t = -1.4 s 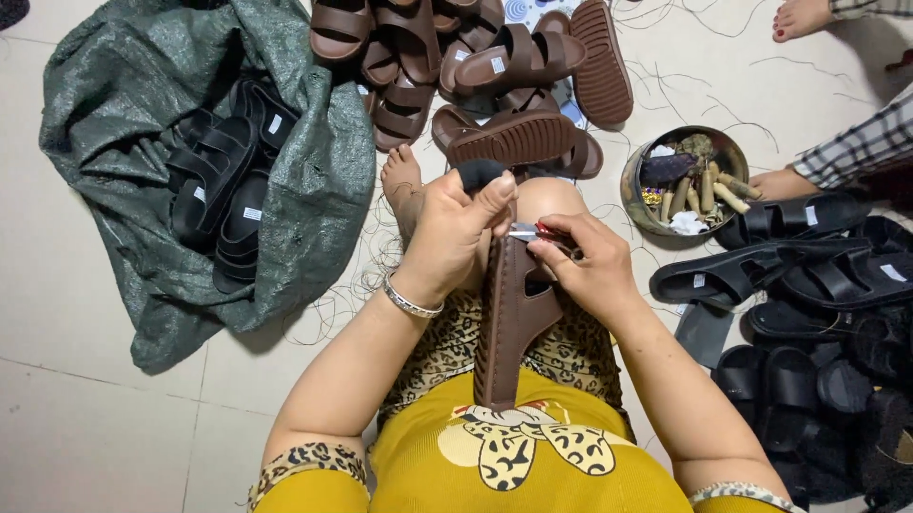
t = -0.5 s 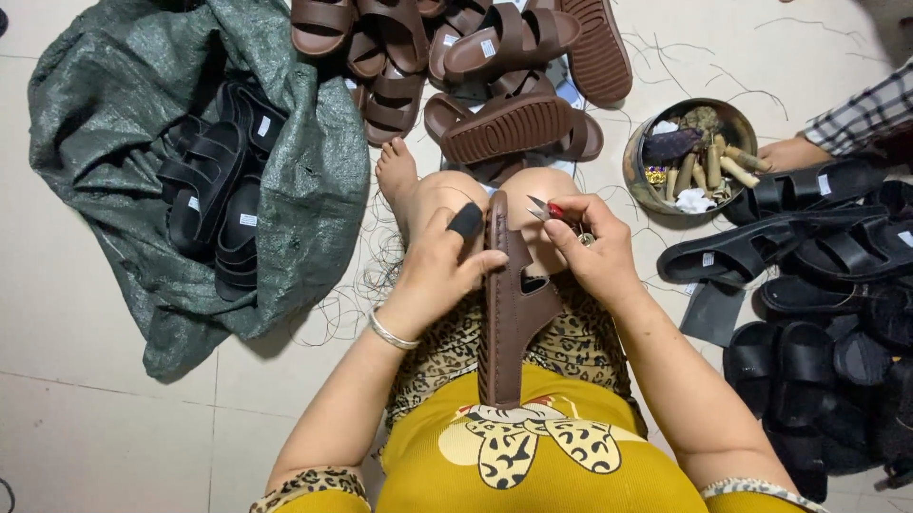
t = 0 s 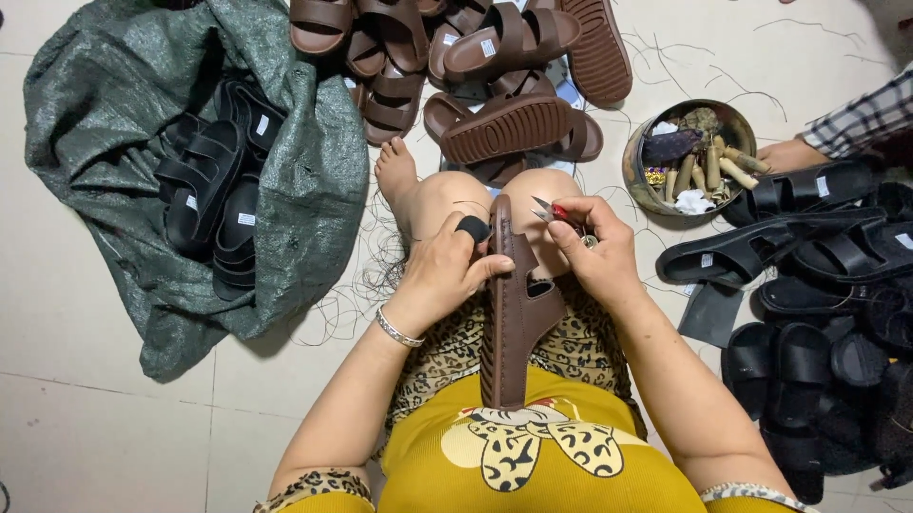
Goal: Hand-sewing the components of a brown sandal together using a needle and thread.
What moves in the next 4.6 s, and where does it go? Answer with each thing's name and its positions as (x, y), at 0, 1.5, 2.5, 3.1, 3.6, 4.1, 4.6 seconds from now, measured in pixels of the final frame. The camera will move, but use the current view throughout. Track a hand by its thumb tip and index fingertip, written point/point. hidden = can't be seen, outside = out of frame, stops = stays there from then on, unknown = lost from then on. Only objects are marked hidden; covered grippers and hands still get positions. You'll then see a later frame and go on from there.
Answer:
brown two-strap sandal: (514, 305) (481, 312) (344, 161) outside outside outside outside
brown two-strap sandal: (506, 128) (506, 128) (506, 128) (506, 128) (506, 128) (509, 123) (412, 104)
red-handled thread snips: (556, 212) (532, 265) (595, 235) (627, 262) (626, 284) (625, 302) (636, 228)
wooden-handled sewing awl: (589, 241) (565, 309) (620, 263) hidden hidden hidden (662, 238)
left hand: (511, 262)/(477, 252) (471, 352)/(442, 355) (351, 195)/(353, 210) outside outside (469, 154)/(448, 150) (364, 162)/(334, 174)
right hand: (553, 221)/(558, 203) (541, 266)/(519, 254) (605, 238)/(590, 235) (629, 277)/(616, 268) unknown

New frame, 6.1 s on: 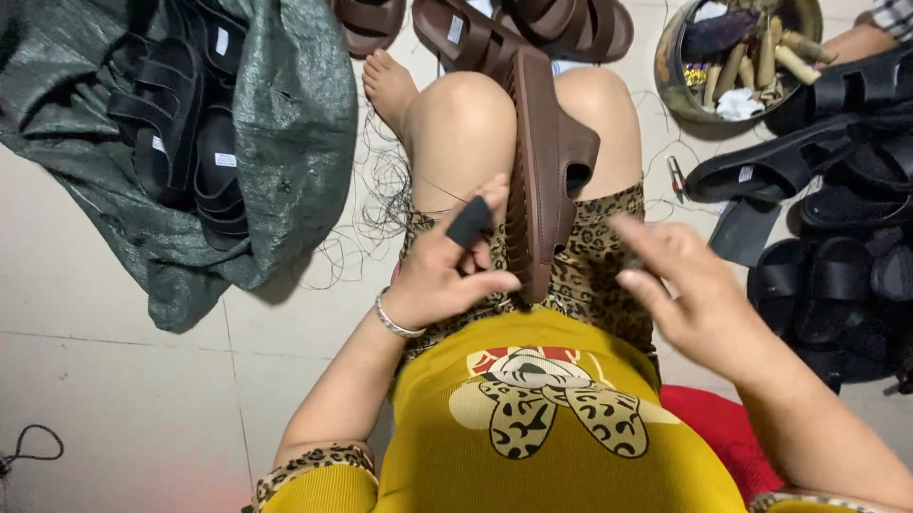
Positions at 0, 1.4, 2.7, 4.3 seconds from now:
wooden-handled sewing awl: (649, 271) (640, 286) (592, 265) hidden
dark sewing thread: (445, 197) (599, 379) (472, 180) (500, 178)
left hand: (519, 283)/(507, 194) (533, 495)/(599, 440) (544, 288)/(521, 312) (230, 221)/(215, 186)
right hand: (626, 284)/(615, 221) (516, 396)/(473, 300) (583, 267)/(580, 257) (845, 248)/(857, 215)

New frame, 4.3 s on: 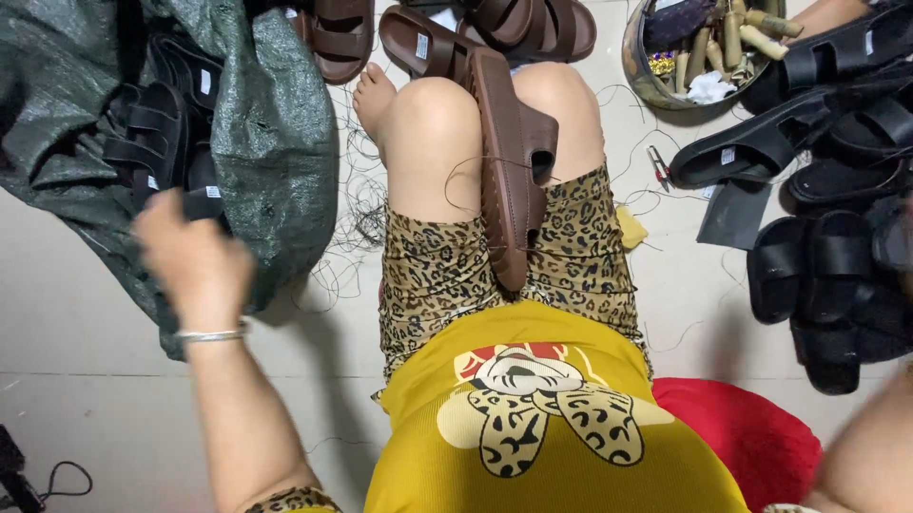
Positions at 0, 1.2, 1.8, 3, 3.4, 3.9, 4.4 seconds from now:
wooden-handled sewing awl: hidden (578, 245) (537, 233) (544, 237) (542, 239) (705, 247) (598, 226)
dark sewing thread: (459, 182) hidden (485, 238) (454, 218) (487, 256) (474, 224) (555, 238)
left hand: (214, 246)/(198, 215) (526, 274)/(492, 177) (482, 246)/(471, 230) (418, 209)/(384, 164) (457, 291)/(465, 286) (466, 231)/(458, 205) (529, 300)/(527, 307)
right hand: (808, 220)/(814, 186) (612, 273)/(544, 241) (541, 251)/(535, 221) (537, 250)/(538, 229) (537, 247)/(545, 243) (693, 265)/(660, 219) (579, 239)/(562, 253)

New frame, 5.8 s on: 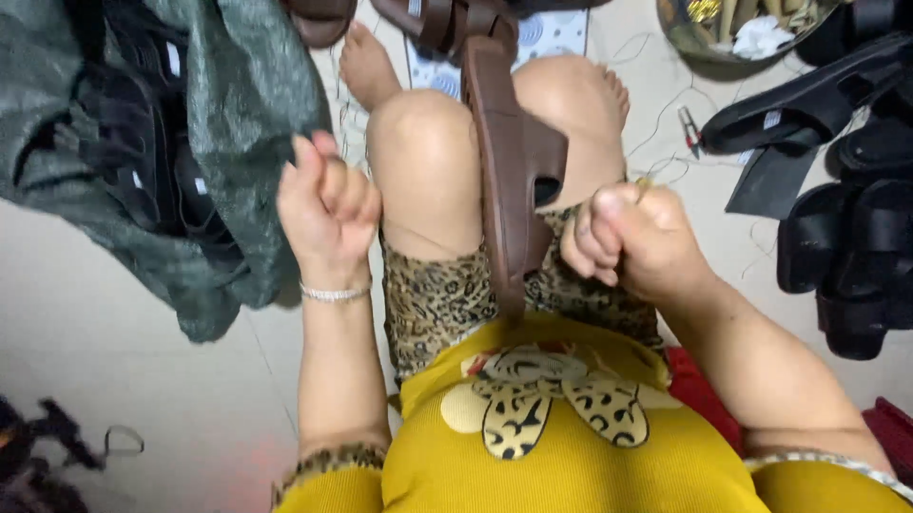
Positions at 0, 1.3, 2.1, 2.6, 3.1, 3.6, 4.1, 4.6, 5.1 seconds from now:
brown two-strap sandal: (508, 171) (514, 168) (516, 193) stops
wooden-handled sewing awl: (642, 192) (563, 262) (627, 258) (691, 264) (671, 296) (666, 275) (649, 254) (627, 262) (603, 275)
dark sewing thread: (549, 214) (570, 104) (531, 268) (564, 266) (560, 273) (563, 282) (564, 263) (559, 267) (557, 258)
left hand: (300, 141)/(332, 149) (539, 300)/(497, 204) (438, 262)/(430, 233) (456, 271)/(455, 237) (457, 276)/(457, 243) (467, 283)/(467, 250) (468, 280)/(471, 250) (477, 280)/(480, 246) (469, 269)/(467, 243)
right hand: (601, 195)/(618, 256) (542, 277)/(543, 245) (629, 273)/(592, 233) (646, 280)/(624, 254) (614, 310)/(617, 313) (619, 289)/(616, 306) (584, 256)/(586, 261) (586, 282)/(576, 291) (589, 269)/(570, 221)

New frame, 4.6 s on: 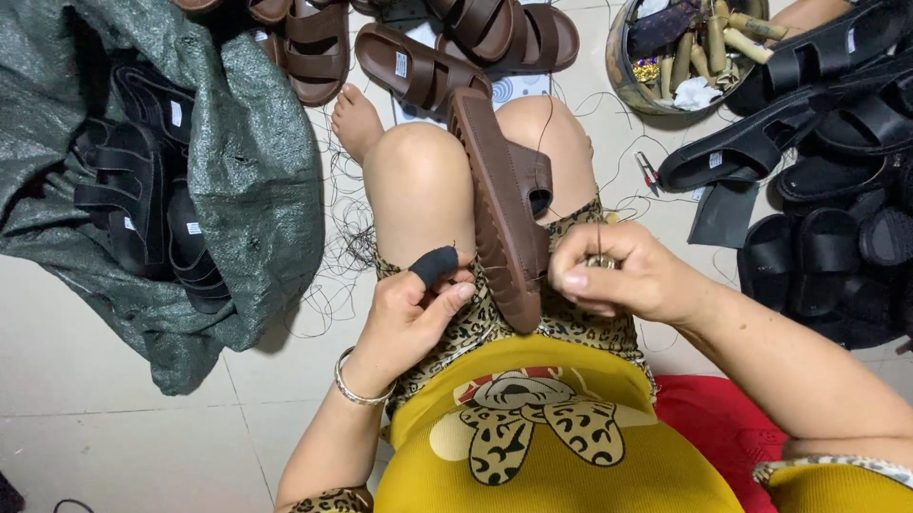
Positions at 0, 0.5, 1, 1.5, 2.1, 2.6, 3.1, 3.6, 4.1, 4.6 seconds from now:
brown two-strap sandal: (502, 207) (502, 207) (502, 207) (502, 207) (502, 207) (499, 197) (501, 181) (502, 201) stops
wooden-handled sewing awl: (601, 259) (582, 281) (832, 220) (600, 256) (615, 220) (572, 272) (582, 268) (549, 259) (688, 258) (577, 270)
dark sewing thread: (542, 271) (540, 267) (489, 266) (539, 273) (540, 271) (521, 270) (502, 269) (484, 267) (584, 261) (542, 260)
left hand: (469, 288)/(470, 258) (461, 279)/(458, 255) (314, 266)/(310, 259) (529, 351)/(514, 358) (487, 379)/(453, 396) (506, 304)/(472, 210) (531, 295)/(494, 215) (483, 290)/(482, 274) (467, 263)/(461, 239) (457, 270)/(450, 238)
right hand: (567, 279)/(559, 289) (569, 276)/(549, 235) (765, 178)/(791, 153) (563, 273)/(548, 229) (577, 217)/(601, 264) (573, 289)/(537, 262) (614, 286)/(541, 263) (546, 277)/(538, 246) (689, 274)/(642, 233) (589, 258)/(559, 248)

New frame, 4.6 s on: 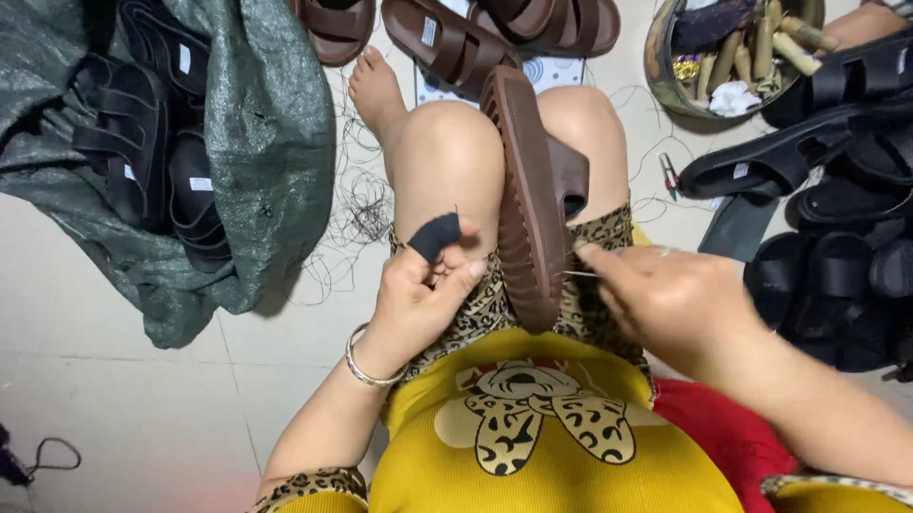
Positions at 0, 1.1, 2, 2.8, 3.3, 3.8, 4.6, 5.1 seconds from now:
brown two-strap sandal: (532, 197) (532, 197) (532, 197) (536, 185) (531, 174) (534, 195) stops
wooden-handled sewing awl: (602, 278) hidden (634, 228) (600, 265) (600, 262) (572, 255) (644, 278) (762, 214)
dark sewing thread: (568, 264) (570, 272) (560, 269) hidden hidden (511, 260) (572, 269) (583, 253)
left hand: (479, 265)/(475, 232) (472, 276)/(483, 260) (525, 311)/(486, 342) (525, 294)/(518, 206) (541, 280)/(520, 209) (502, 292)/(508, 277) (490, 257)/(487, 218) (451, 259)/(458, 236)
right hand: (616, 267)/(586, 253) (680, 181)/(680, 175) (640, 202)/(622, 264) (603, 287)/(559, 256) (635, 294)/(563, 255) (568, 270)/(557, 237) (606, 297)/(601, 310) (705, 184)/(698, 185)

